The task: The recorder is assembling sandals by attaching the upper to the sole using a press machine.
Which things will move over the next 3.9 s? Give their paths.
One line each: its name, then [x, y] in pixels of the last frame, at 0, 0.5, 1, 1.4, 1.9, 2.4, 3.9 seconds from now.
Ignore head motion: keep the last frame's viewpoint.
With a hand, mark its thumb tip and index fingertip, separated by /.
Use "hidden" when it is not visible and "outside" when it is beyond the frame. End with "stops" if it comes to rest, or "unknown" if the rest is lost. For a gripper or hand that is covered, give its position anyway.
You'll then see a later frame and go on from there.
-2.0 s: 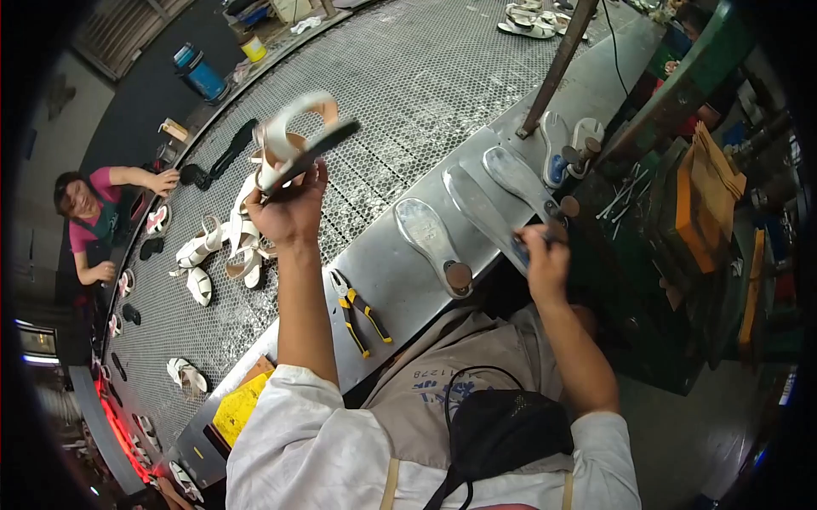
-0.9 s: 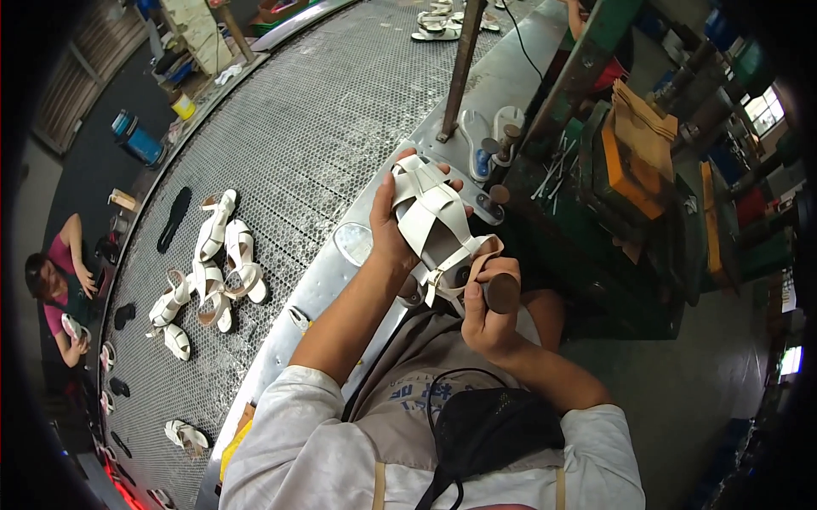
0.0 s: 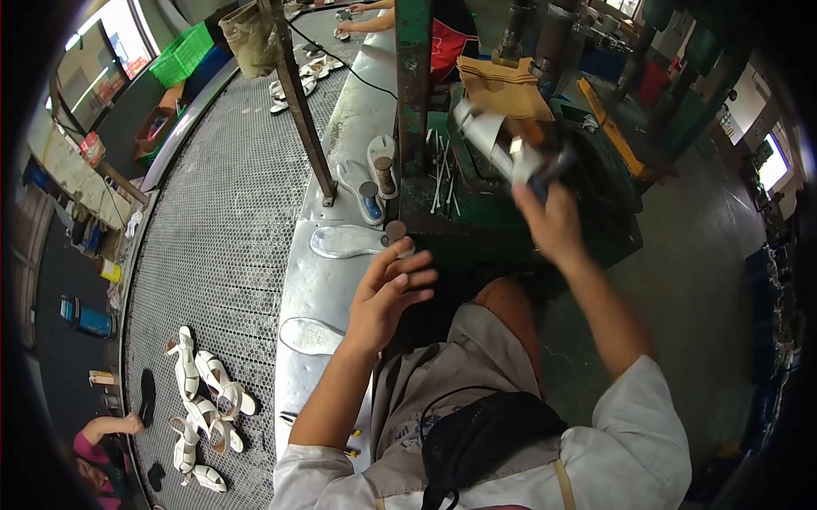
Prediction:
white strappy sandal: [500, 144] [524, 93] [477, 95] [478, 91] [495, 81] [491, 77] [243, 240]
white strappy sandal: [185, 361] [185, 361] [185, 361] [185, 361] [167, 289] [161, 265] [203, 427]
metal shoe last with peg: [536, 170] [533, 110] [511, 103] [521, 95] [530, 86] [524, 84] [368, 257]
left hand: [396, 270]/[403, 242] [371, 315]/[381, 301] [232, 304]/[221, 300] [208, 311]/[195, 341] [199, 289]/[191, 316] [193, 306]/[191, 306] [262, 369]/[248, 363]
right hand: [516, 186]/[525, 197] [516, 118]/[539, 128] [499, 117]/[526, 106] [510, 119]/[528, 109] [509, 94]/[526, 103] [503, 86]/[518, 89] [346, 343]/[347, 339]

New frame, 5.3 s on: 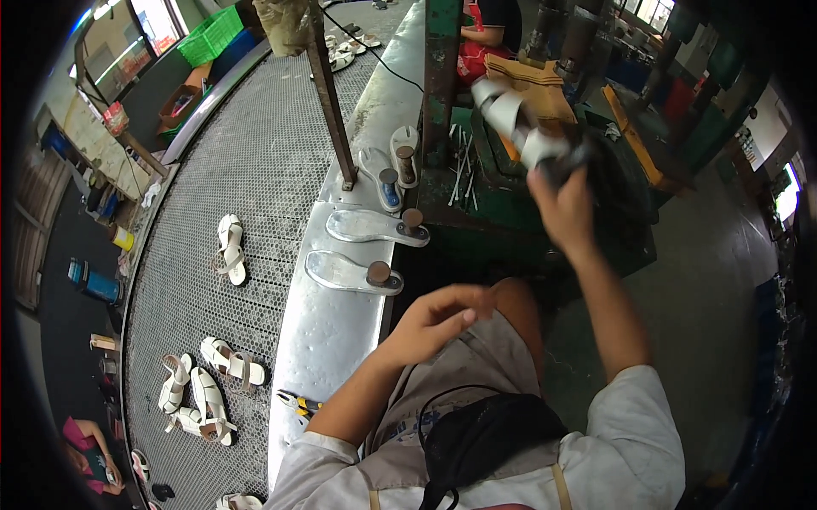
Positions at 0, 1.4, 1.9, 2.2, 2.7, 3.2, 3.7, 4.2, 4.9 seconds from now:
white strappy sandal: [517, 125] [563, 74] [565, 67] [570, 70] [560, 70] [491, 127] [270, 211] stops
white strappy sandal: [174, 382] [195, 345] [201, 321] [229, 282] [312, 187] [379, 262] [316, 231] [385, 217] [517, 73]
metal shoe last with peg: [546, 153] [576, 84] [578, 75] [583, 79] [572, 71] [495, 170] [384, 282] [436, 243] [535, 94]
left hand: [469, 310]/[476, 275] [212, 323]/[198, 329] [191, 323]/[193, 324] [194, 327]/[216, 299] [347, 270]/[336, 199] [407, 264]/[411, 248] [329, 233]/[344, 222] [410, 245]/[432, 230] [384, 298]/[393, 289]
right hand: [532, 174]/[563, 153] [586, 98]/[601, 89] [589, 94]/[599, 87] [592, 96]/[603, 91] [566, 71]/[583, 77] [516, 166]/[522, 166] [416, 284]/[423, 284] [428, 281]/[446, 248] [522, 107]/[560, 109]

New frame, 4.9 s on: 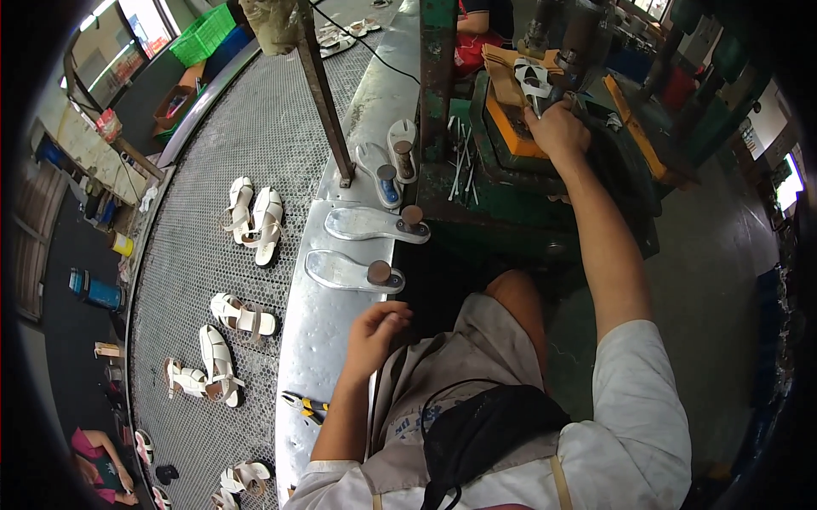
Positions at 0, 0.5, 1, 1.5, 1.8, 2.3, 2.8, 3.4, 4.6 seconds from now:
white strappy sandal: [535, 84] [538, 96] [555, 93] [539, 117] [286, 292] [179, 379] stops
white strappy sandal: [243, 316] [243, 316] [249, 306] [217, 382] [300, 364] [238, 410] [253, 351] [324, 375] [530, 110]
metal shoe last with peg: [546, 101] [559, 106] [570, 92] [565, 125] [359, 360] [328, 406] stops
metal shoe last with peg: [352, 272] [352, 272] [352, 272] [352, 272] [352, 272] [352, 272] [350, 303] [391, 316] [542, 122]
left hand: [398, 318]/[406, 309] [293, 333]/[276, 354] [267, 300]/[255, 309] [273, 328]/[265, 318] [343, 312]/[335, 301] [281, 364]/[266, 353] [288, 308]/[271, 298] [390, 304]/[378, 285] [399, 393]/[425, 377]
right hand: [528, 111]/[566, 111] [555, 111]/[579, 95] [566, 83]/[588, 90] [565, 107]/[571, 112] [396, 318]/[407, 314] [429, 290]/[428, 263] [367, 307]/[370, 292] [392, 311]/[401, 290] [528, 134]/[562, 133]

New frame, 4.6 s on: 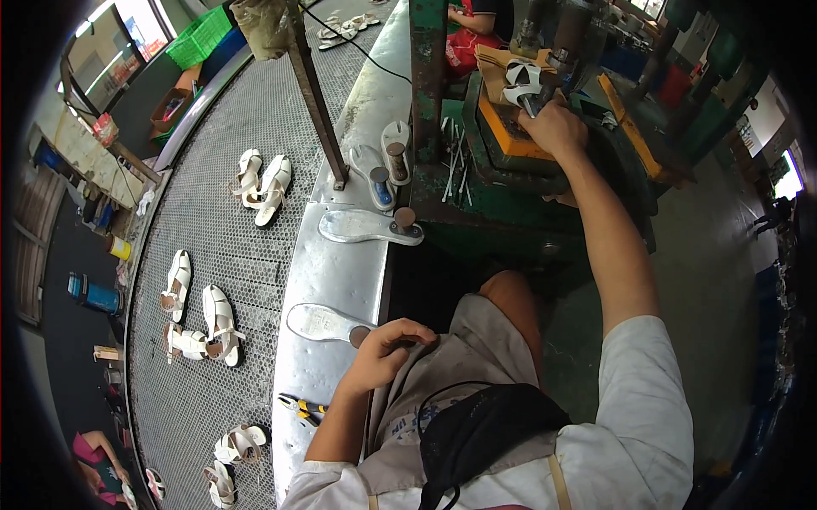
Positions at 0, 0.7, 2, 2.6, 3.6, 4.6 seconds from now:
white strappy sandal: [523, 84] [514, 68] [499, 97] [240, 231] stops
white strappy sandal: [221, 324] [230, 285] [312, 257] [277, 337] [381, 240] [537, 69]
metal shoe last with peg: [328, 325] [328, 325] [328, 325] [328, 325] [438, 252] [549, 84]
metal shoe last with peg: [535, 101] [528, 80] [512, 114] [348, 248] stops
left hand: [401, 355]/[428, 336] [242, 301]/[230, 312] [327, 265]/[346, 251] [270, 332]/[277, 319] [406, 254]/[416, 238] [458, 291]/[465, 284]
right hand: [523, 112]/[554, 113] [535, 82]/[545, 73] [515, 107]/[524, 108] [410, 305]/[404, 281] [433, 300]/[433, 269] [532, 95]/[568, 96]

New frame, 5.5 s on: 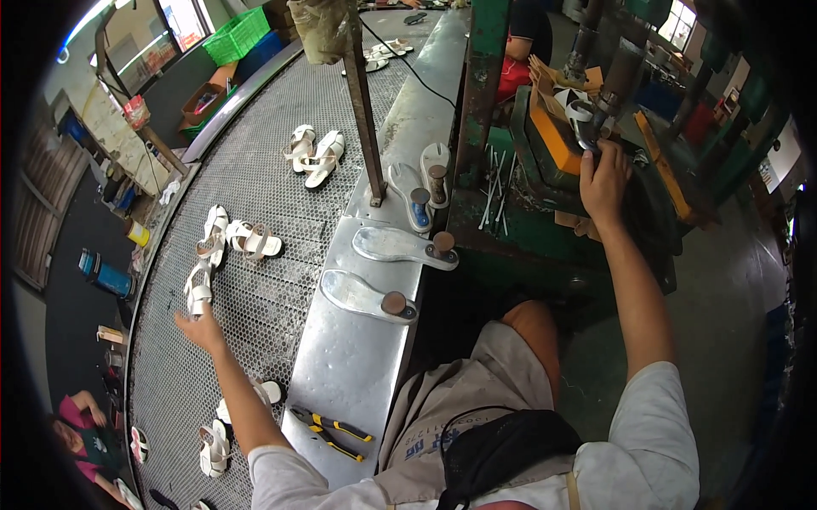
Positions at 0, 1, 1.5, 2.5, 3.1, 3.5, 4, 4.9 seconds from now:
white strappy sandal: [582, 122] [389, 243] [283, 274] stops
white strappy sandal: [198, 288] [386, 340] [382, 301] [583, 118] [564, 137] [606, 118] [595, 118] [360, 277]
white strappy sandal: [250, 399] [250, 399] [250, 399] [250, 399] [250, 399] [250, 399] [237, 362] [367, 348]
metal shoe last with peg: [590, 138] [437, 316] [428, 326] [590, 133] [590, 153] [630, 122] [615, 122] [436, 370]
left hand: [200, 304]/[176, 310] [400, 325]/[408, 309] [408, 303]/[415, 291] [516, 403]/[529, 380] [356, 392]/[359, 380] [262, 375]/[237, 391] [229, 356]/[226, 358] [375, 319]/[397, 310]
right hand: [587, 152]/[598, 143] [442, 302]/[455, 306] [424, 322]/[436, 322] [570, 139]/[612, 144] [595, 174]/[618, 163] [616, 122]/[629, 123] [607, 121]/[618, 126] [469, 331]/[471, 329]

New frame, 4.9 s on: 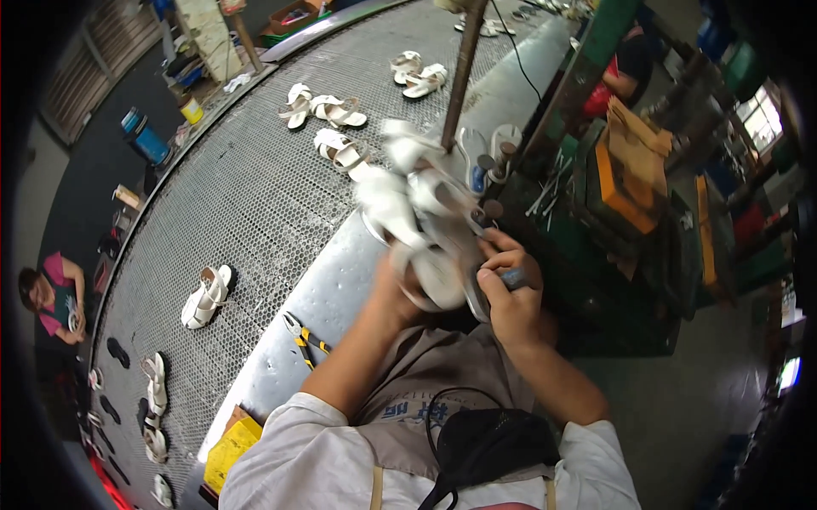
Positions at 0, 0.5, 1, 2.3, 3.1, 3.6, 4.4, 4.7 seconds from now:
white strappy sandal: [425, 168] [304, 137] stops
white strappy sandal: [406, 236] [438, 220] [530, 240] [634, 150] [655, 129] [657, 132] [626, 155] [337, 167]
white strappy sandal: [206, 296] [206, 296] [206, 296] [206, 296] [238, 248] [234, 211] [336, 257] [319, 234]
metal shoe last with peg: [472, 268] [461, 263] [560, 284] [643, 170] [665, 137] [669, 141] [628, 181] [400, 259]
left hand: [406, 234]/[430, 233] [444, 238]/[466, 240] [459, 225]/[470, 189] [457, 311]/[468, 310] [245, 251]/[213, 261] [200, 247]/[213, 223] [397, 266]/[412, 257] [329, 232]/[342, 226]
right hand: [497, 267]/[500, 264] [453, 268]/[464, 265] [526, 317]/[543, 289] [623, 175]/[658, 193] [657, 134]/[669, 151] [659, 136]/[667, 150] [631, 172]/[637, 174] [428, 289]/[440, 287]

